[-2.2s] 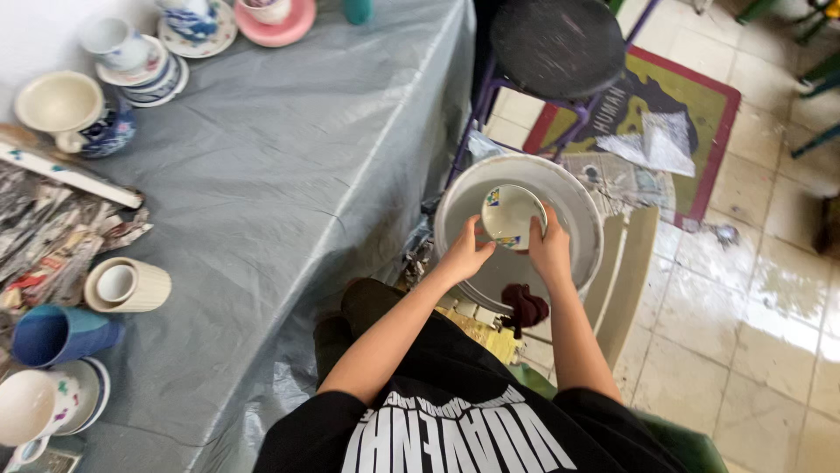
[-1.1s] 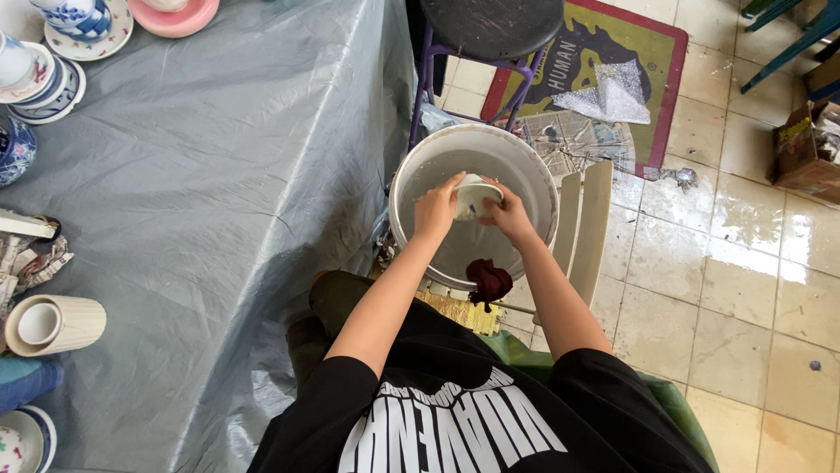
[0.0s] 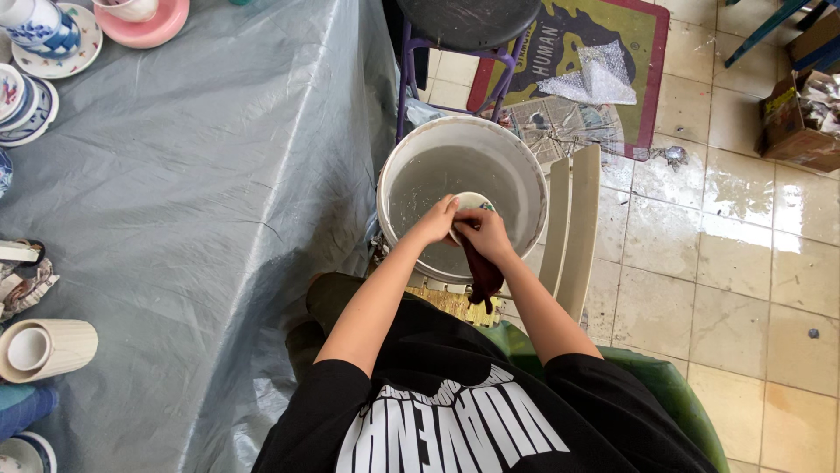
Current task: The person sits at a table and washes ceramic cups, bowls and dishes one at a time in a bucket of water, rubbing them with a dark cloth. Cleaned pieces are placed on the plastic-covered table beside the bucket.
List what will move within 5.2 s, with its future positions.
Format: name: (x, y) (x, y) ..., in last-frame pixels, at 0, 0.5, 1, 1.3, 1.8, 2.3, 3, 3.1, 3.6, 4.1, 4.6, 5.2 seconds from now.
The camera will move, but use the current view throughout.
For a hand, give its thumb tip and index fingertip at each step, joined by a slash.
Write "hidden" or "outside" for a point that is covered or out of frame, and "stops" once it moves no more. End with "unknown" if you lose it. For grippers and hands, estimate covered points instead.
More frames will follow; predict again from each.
small cream bowl with colorful rim pattern: (472, 213) (478, 213) (478, 214) (473, 214) (498, 188) (499, 186) (313, 165) (230, 186) (140, 249) (121, 278) (69, 322) (50, 330)
beige ribbed cup with small white cup nested inside: (47, 348) (47, 348) (47, 348) (47, 348) (47, 348) (47, 348) (47, 348) (47, 348) (56, 337) (65, 326) (94, 314) (49, 331)
left hand: (460, 195)/(462, 196) (465, 196)/(469, 192) (465, 195)/(465, 191) (461, 199)/(464, 189) (470, 190)/(492, 170) (450, 206)/(450, 190) (296, 213)/(291, 200) (242, 230)/(239, 219) (109, 312)/(61, 303) (129, 327)/(48, 298) (150, 323)/(82, 297) (103, 333)/(15, 319)
right hand: (460, 225)/(457, 214) (467, 218)/(467, 204) (470, 222)/(466, 208) (479, 240)/(472, 234) (504, 187)/(504, 157) (516, 185)/(517, 179) (345, 170)/(340, 159) (299, 182)/(295, 180) (201, 240)/(202, 223) (180, 260)/(179, 257) (117, 291)/(142, 324) (102, 296)/(120, 319)

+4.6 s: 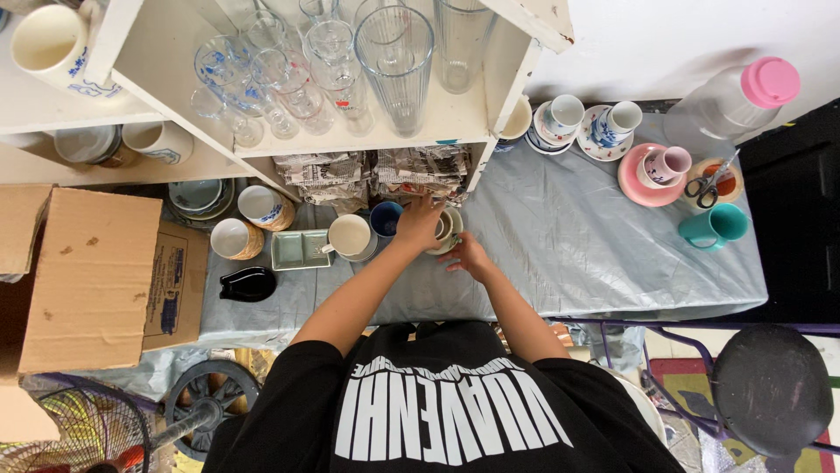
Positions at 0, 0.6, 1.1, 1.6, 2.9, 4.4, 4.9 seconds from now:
small cream bowl with colorful rim pattern: (445, 234) (438, 226) (431, 222) stops
dark maroon cloth: outside outside outside outside outside (543, 463) (542, 470)
cream mug with blue pattern: (516, 118) (516, 118) (516, 118) (508, 116) (574, 379) (563, 418) (576, 432)
left hand: (436, 245)/(443, 203) (428, 230)/(429, 190) (438, 243)/(441, 217) (475, 257)/(480, 242) (553, 366)/(564, 350) (569, 407)/(573, 386) (592, 422)/(581, 404)
right hand: (453, 223)/(432, 237) (448, 217)/(430, 222) (447, 228)/(440, 228) (503, 120)/(503, 124) (590, 429)/(593, 422) (572, 424)/(588, 432) (555, 417)/(561, 411)

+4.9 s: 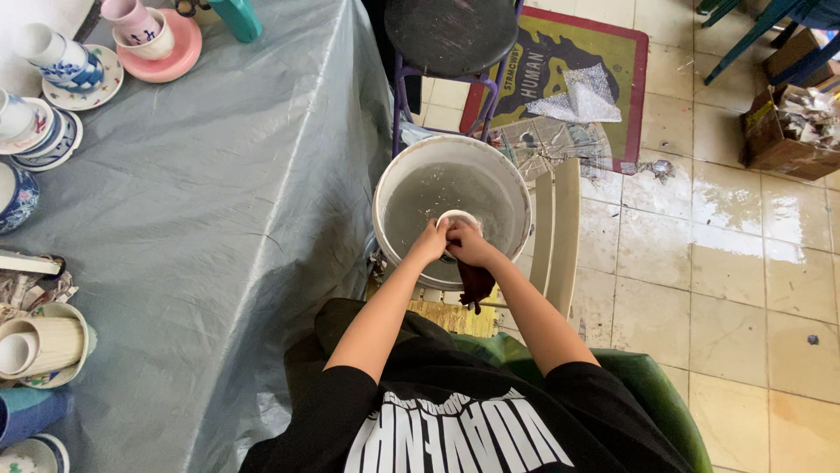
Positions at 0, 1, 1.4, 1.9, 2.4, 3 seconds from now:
cream mug with blue pattern: (457, 227) (459, 228) (459, 225) (457, 226) (456, 232) (462, 203)
left hand: (451, 207)/(442, 210) (454, 210)/(445, 207) (450, 204)/(438, 198) (449, 202)/(439, 198) (445, 221)/(447, 197) (437, 198)/(471, 178)
right hand: (436, 245)/(432, 236) (444, 228)/(437, 214) (452, 241)/(449, 239) (435, 240)/(424, 231) (471, 242)/(460, 230) (469, 239)/(476, 227)

